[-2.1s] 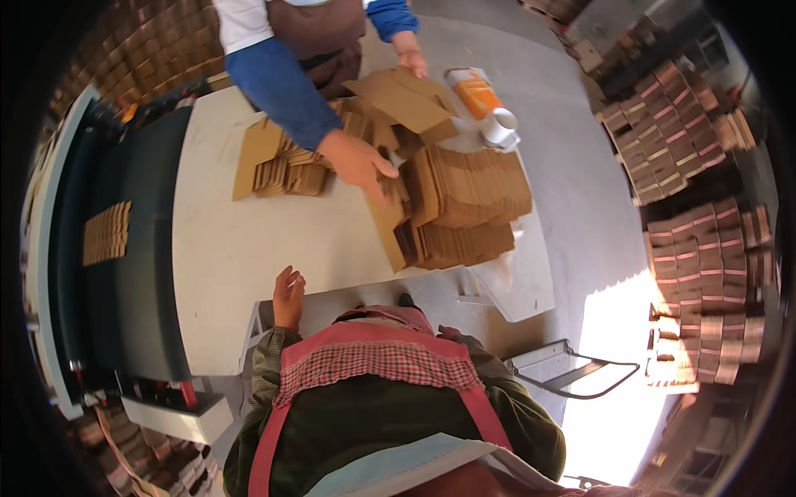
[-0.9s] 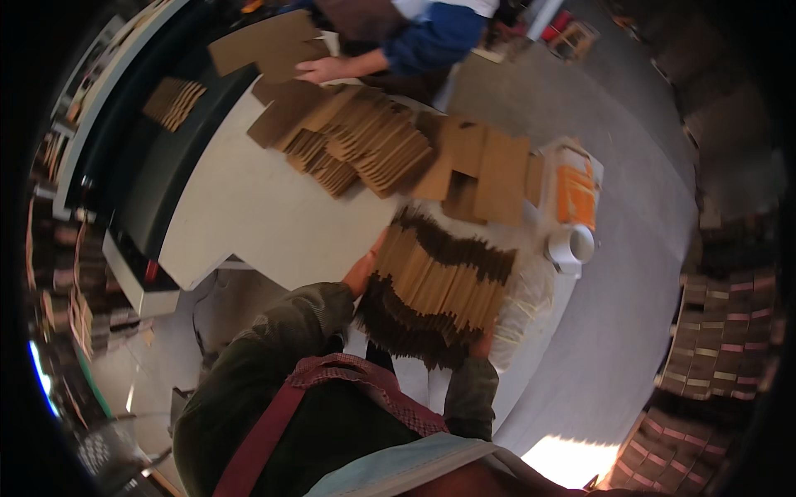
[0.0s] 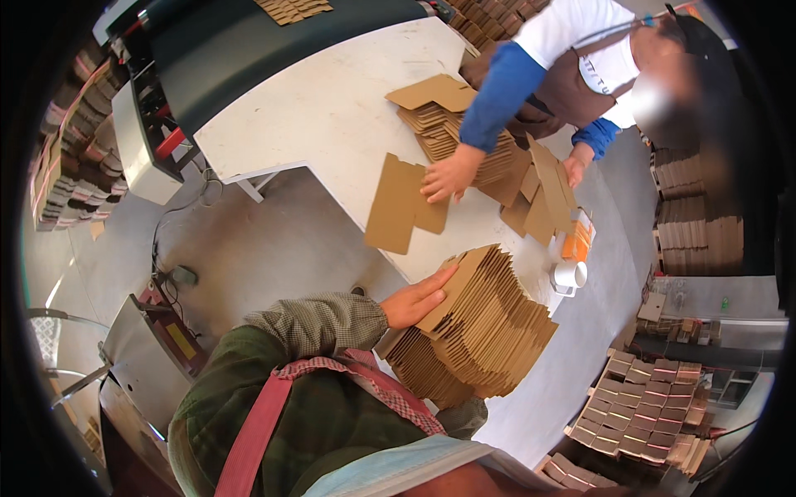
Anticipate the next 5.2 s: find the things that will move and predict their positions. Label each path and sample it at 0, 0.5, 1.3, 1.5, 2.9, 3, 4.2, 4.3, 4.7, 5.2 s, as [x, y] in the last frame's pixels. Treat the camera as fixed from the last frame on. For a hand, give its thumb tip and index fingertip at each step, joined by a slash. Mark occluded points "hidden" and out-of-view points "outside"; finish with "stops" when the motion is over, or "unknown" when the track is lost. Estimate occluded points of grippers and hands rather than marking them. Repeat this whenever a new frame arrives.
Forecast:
thick stack of flat brown cardboard box blanks: [473, 329] [475, 282] [506, 278] [502, 276] [462, 270] [462, 268] [149, 390] [159, 386] [157, 392] [129, 410]
single flat brown cardboard box blank: [404, 203] [404, 203] [409, 196] [386, 210] hidden hidden hidden hidden hidden hidden
left hand: [443, 295]/[454, 265] [448, 248]/[452, 232] [411, 247]/[420, 207] [378, 271]/[397, 227] [432, 228]/[430, 221] [432, 227]/[429, 222] [156, 439]/[172, 420] [165, 424]/[185, 414] [165, 431]/[170, 413] [156, 427]/[151, 458]
right hand: [478, 306]/[473, 302] [484, 318]/[480, 314] [467, 275]/[474, 265] [465, 274]/[472, 266] [484, 301]/[473, 295] [484, 298]/[473, 292] [108, 354]/[130, 344] [123, 357]/[143, 339] [124, 367]/[132, 346] [120, 371]/[113, 375]

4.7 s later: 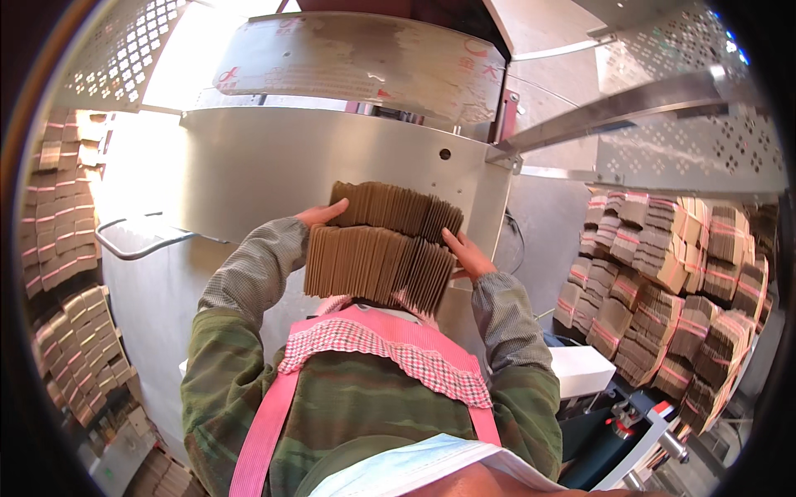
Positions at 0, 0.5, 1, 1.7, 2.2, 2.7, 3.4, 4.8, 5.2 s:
thick stack of flat brown cardboard box blanks: [383, 246] [407, 201] [399, 185] [337, 171] [334, 182] [337, 184] [348, 210] [328, 191] [321, 186]
left hand: [346, 200]/[358, 216] [348, 245]/[334, 158] [359, 227]/[354, 192] [314, 196]/[293, 125] [333, 210]/[339, 165] [351, 197]/[332, 175] [489, 181]/[480, 174] [346, 212]/[343, 190] [283, 193]/[284, 176]
right hand: [446, 228]/[453, 234] [442, 251]/[460, 205] [427, 227]/[440, 201] [351, 224]/[351, 212] [397, 205]/[425, 180] [358, 178]/[400, 143] [483, 266]/[500, 255] [429, 171]/[421, 177] [399, 169]/[386, 181]

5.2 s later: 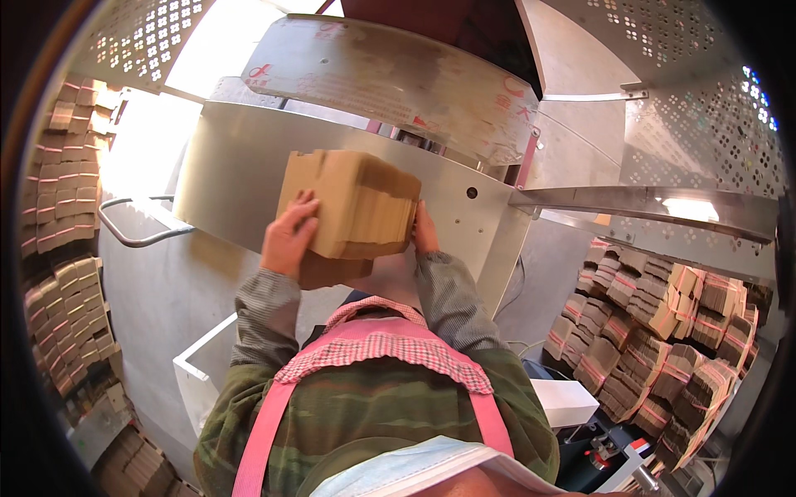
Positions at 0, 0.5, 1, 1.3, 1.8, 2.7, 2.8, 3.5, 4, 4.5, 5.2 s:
thick stack of flat brown cardboard box blanks: [348, 214] [377, 212] [444, 217] [438, 218] [444, 221] [477, 207] [479, 199] [484, 170] [495, 160] stops
left hand: [313, 222]/[315, 203] [308, 194]/[326, 188] [406, 248]/[401, 214] [396, 251]/[390, 229] [396, 232]/[397, 207] [427, 238]/[430, 198] [438, 227]/[441, 193] [455, 198]/[443, 181] [457, 185]/[451, 164] [460, 186]/[452, 164] [458, 191]/[447, 154]
right hand: [424, 203]/[408, 211] [435, 219]/[427, 215] [499, 236]/[492, 232] [462, 269]/[480, 247] [478, 264]/[486, 226] [484, 259]/[506, 222] [487, 241]/[521, 210] [486, 217]/[506, 214] [496, 206]/[511, 209] stops

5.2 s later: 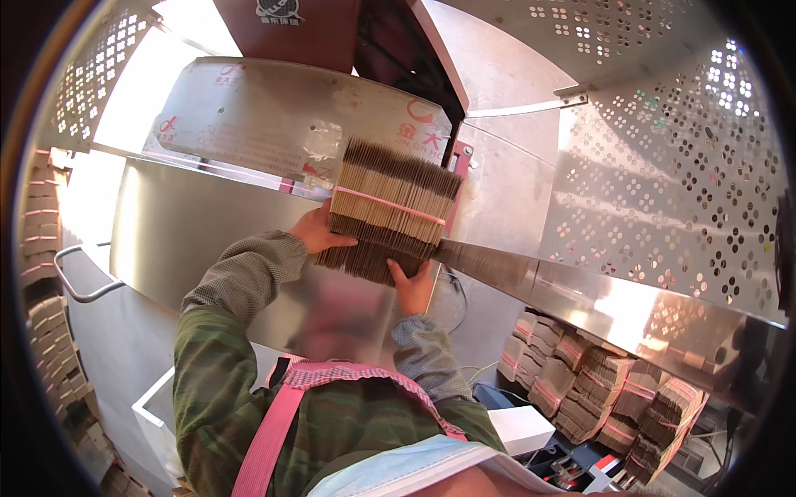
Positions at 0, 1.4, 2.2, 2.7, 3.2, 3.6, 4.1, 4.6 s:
thick stack of flat brown cardboard box blanks: [389, 211] [390, 208] [152, 245] [107, 276] [114, 318] [114, 318] hidden hidden
left hand: [350, 243]/[340, 201] [353, 238]/[343, 196] [196, 271]/[200, 259] [185, 314]/[195, 309] [237, 416]/[244, 410] [270, 456]/[273, 448] [320, 473]/[332, 482] [314, 479]/[333, 480]
right hand: [392, 261]/[415, 259] [390, 260]/[415, 252] [184, 281]/[168, 252] [157, 271]/[135, 249] [214, 334]/[202, 320] [209, 371]/[207, 365] [238, 462]/[237, 459] [245, 478]/[248, 474]

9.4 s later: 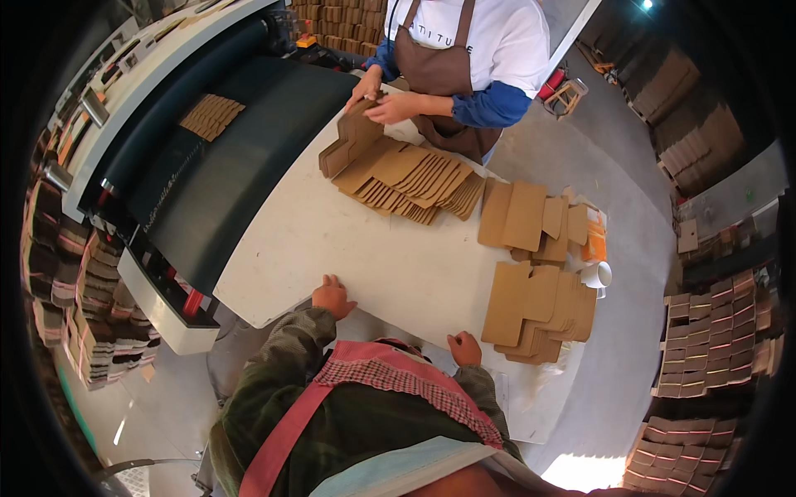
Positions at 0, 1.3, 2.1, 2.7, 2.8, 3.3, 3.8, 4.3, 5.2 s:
right hand: [449, 337]/[456, 342] [446, 337]/[452, 342] [507, 296]/[506, 288] [554, 320]/[549, 311] [548, 316]/[541, 308] [486, 327]/[478, 320] [441, 321]/[442, 316] stops

